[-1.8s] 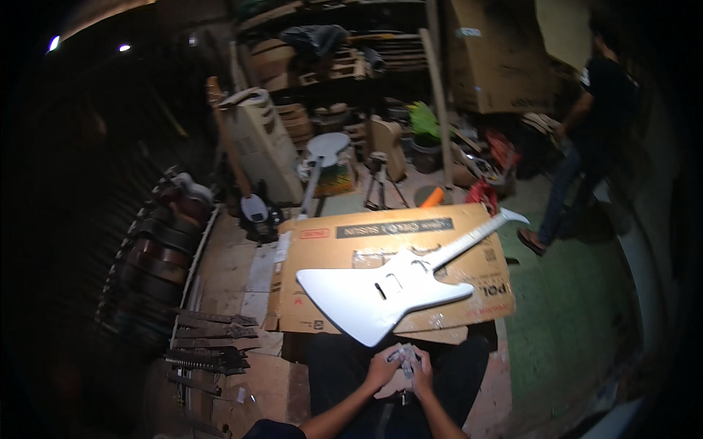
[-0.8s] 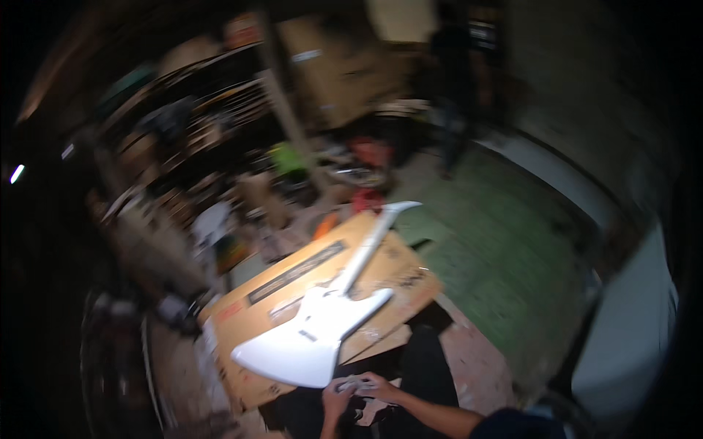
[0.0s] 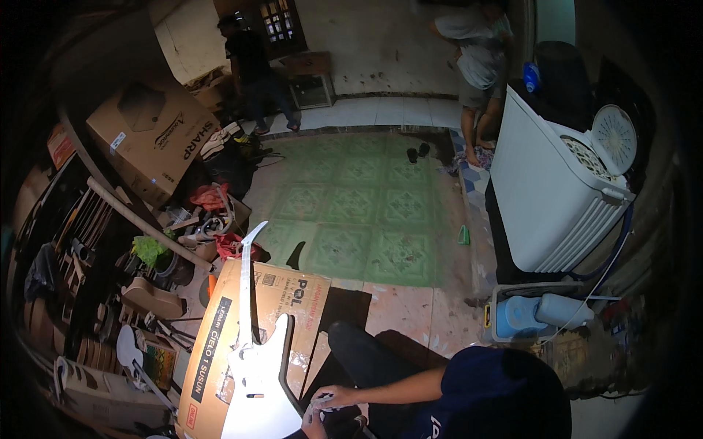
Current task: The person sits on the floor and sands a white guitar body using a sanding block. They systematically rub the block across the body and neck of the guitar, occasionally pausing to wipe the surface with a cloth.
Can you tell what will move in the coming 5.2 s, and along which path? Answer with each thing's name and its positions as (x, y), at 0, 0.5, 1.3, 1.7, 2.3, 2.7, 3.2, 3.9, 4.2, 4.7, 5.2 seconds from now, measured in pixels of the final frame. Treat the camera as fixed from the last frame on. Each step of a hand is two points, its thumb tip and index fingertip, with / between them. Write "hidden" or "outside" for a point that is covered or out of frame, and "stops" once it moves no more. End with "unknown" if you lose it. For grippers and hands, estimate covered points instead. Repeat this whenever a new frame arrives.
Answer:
grey sanding block: (320, 404) (320, 405) (320, 397) (319, 370) (311, 350) (285, 324) (269, 339) (273, 388) (260, 348) (282, 317) (302, 363)
left hand: (315, 403)/(314, 403) (314, 407)/(315, 407) (291, 404)/(269, 416) (307, 357)/(278, 354) (292, 383)/(269, 382) (266, 409)/(248, 414) (267, 407)/(248, 412) (265, 410)/(249, 412) stops
right hand: (317, 408)/(312, 402) (319, 415)/(311, 403) (322, 407)/(313, 390) (321, 385)/(315, 366) (320, 357)/(312, 340) (296, 330)/(286, 320) (282, 344)/(274, 340) (288, 383)/(275, 381) (273, 351)/(265, 347) (293, 323)/(287, 316) (305, 369)/(305, 362)

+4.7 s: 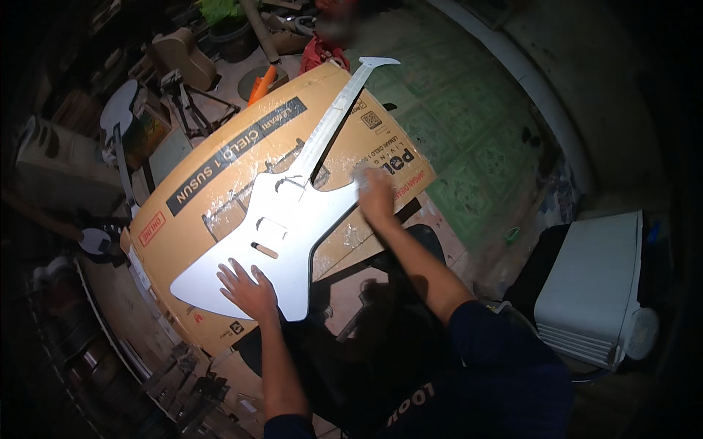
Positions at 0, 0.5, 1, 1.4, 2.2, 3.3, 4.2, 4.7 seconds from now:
grey sanding block: (364, 176) (345, 242) (355, 229) (355, 235) (367, 237) stops
small piece of sandpaper: hidden hidden hidden hidden (317, 265) (317, 192) (318, 182) (314, 186)
left hand: (253, 269)/(231, 261) (250, 271)/(228, 264) (252, 270)/(229, 262) (250, 268)/(228, 261) (293, 276)/(288, 266) (254, 273)/(226, 271) unknown
right hand: (364, 189)/(363, 176) (342, 249)/(340, 237) (353, 238)/(357, 223) (349, 239)/(354, 224) (320, 264)/(320, 256) (318, 199)/(316, 195) (326, 188)/(319, 184) (324, 195)/(316, 191)

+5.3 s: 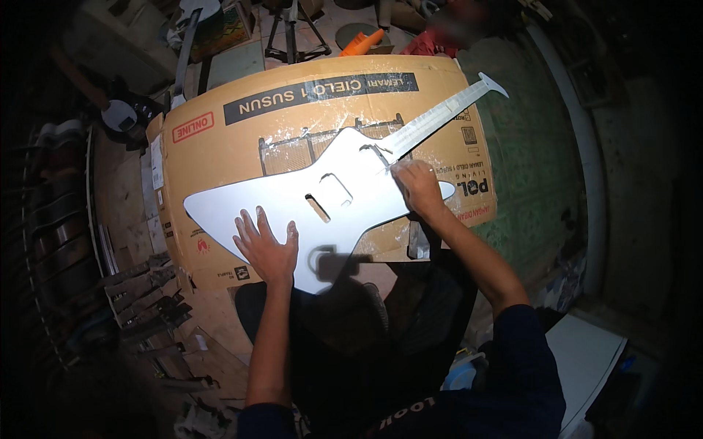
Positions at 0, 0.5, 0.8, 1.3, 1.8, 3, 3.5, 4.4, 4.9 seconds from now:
small piece of sandpaper: (395, 168) (391, 170) (397, 162) (398, 164) (410, 164) (396, 166) (404, 168) (405, 194) (435, 186)
right hand: (401, 176)/(396, 167) (401, 173)/(395, 167) (401, 175)/(393, 167) (400, 175)/(394, 166) (418, 172)/(410, 161) (402, 177)/(396, 169) (413, 177)/(405, 163) (414, 210)/(408, 184) (437, 194)/(437, 179)

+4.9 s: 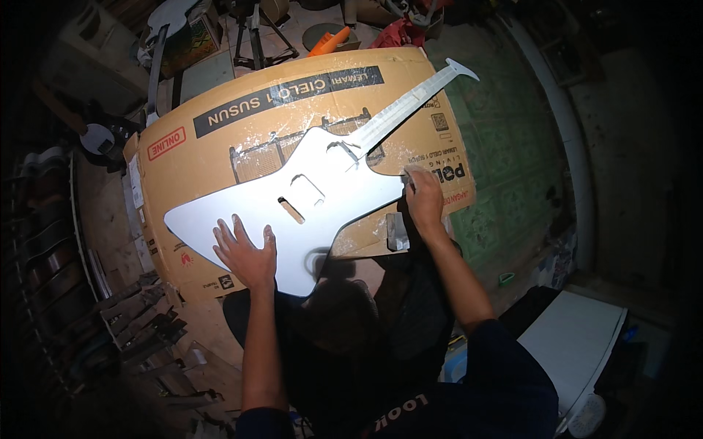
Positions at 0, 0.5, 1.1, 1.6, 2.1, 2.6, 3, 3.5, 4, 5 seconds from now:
small piece of sandpaper: (408, 177) (387, 180) (367, 171) (370, 175) (383, 178) (427, 187) (438, 184) (427, 191) (415, 177) (416, 177)
right hand: (411, 184)/(409, 169) (386, 185)/(382, 180) (371, 181)/(370, 177) (372, 184)/(368, 179) (387, 183)/(383, 183) (428, 199)/(434, 198) (447, 193)/(444, 197) (417, 200)/(425, 181) (409, 188)/(410, 176) (412, 193)/(410, 175)

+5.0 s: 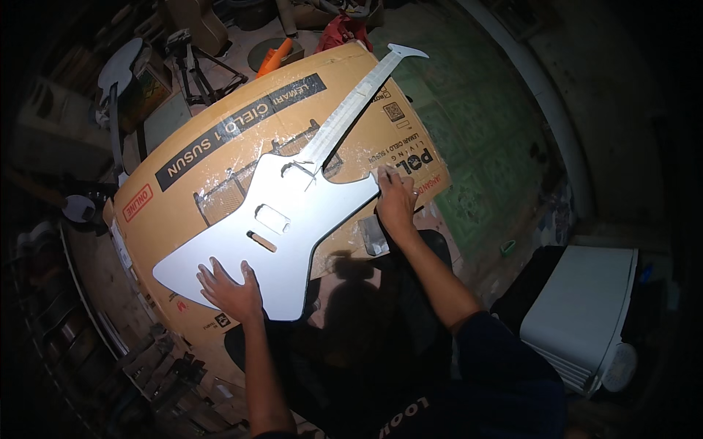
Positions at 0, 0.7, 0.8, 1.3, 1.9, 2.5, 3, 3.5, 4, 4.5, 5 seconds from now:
grey sanding block: (373, 236) (373, 236) (373, 236) (373, 236) (373, 236) (373, 236) (378, 239) (319, 261) (182, 223) (192, 216) (192, 216)
small piece of sandpaper: (382, 175) (369, 179) (378, 175) (370, 181) (363, 196) (376, 190) (383, 183) (379, 184) (343, 223) (354, 211) (317, 260)
right hand: (381, 192)/(376, 174) (378, 195)/(373, 175) (381, 195)/(375, 175) (378, 198)/(371, 179) (370, 218)/(362, 194) (381, 214)/(376, 189) (385, 204)/(380, 180) (377, 200)/(379, 182) (348, 242)/(337, 221) (355, 226)/(350, 205) (326, 268)/(309, 253)

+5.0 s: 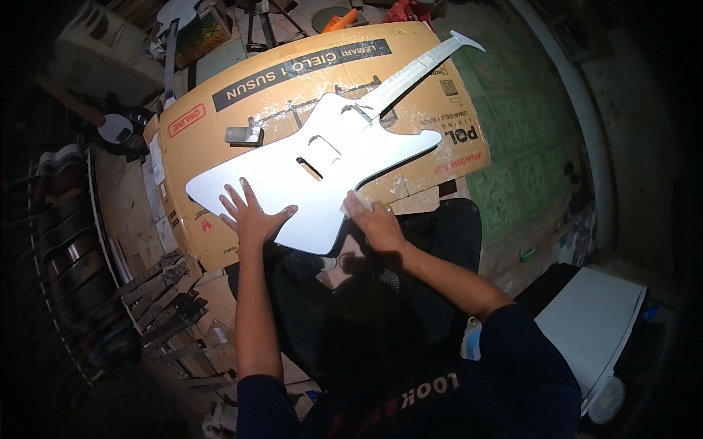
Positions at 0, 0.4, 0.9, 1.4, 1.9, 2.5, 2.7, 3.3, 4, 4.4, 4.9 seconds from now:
small piece of sandpaper: (356, 202) (353, 199) (350, 203) (377, 175) (417, 151) (426, 136) (420, 136) (393, 159) (339, 232) (355, 198) (341, 227)
right hand: (363, 212)/(350, 193) (369, 211)/(350, 195) (360, 219)/(344, 202) (379, 197)/(370, 174) (409, 161)/(413, 148) (428, 148)/(427, 131) (424, 148)/(421, 133) (399, 181)/(392, 155) (345, 235)/(336, 217) (354, 213)/(353, 200) (344, 239)/(339, 222)

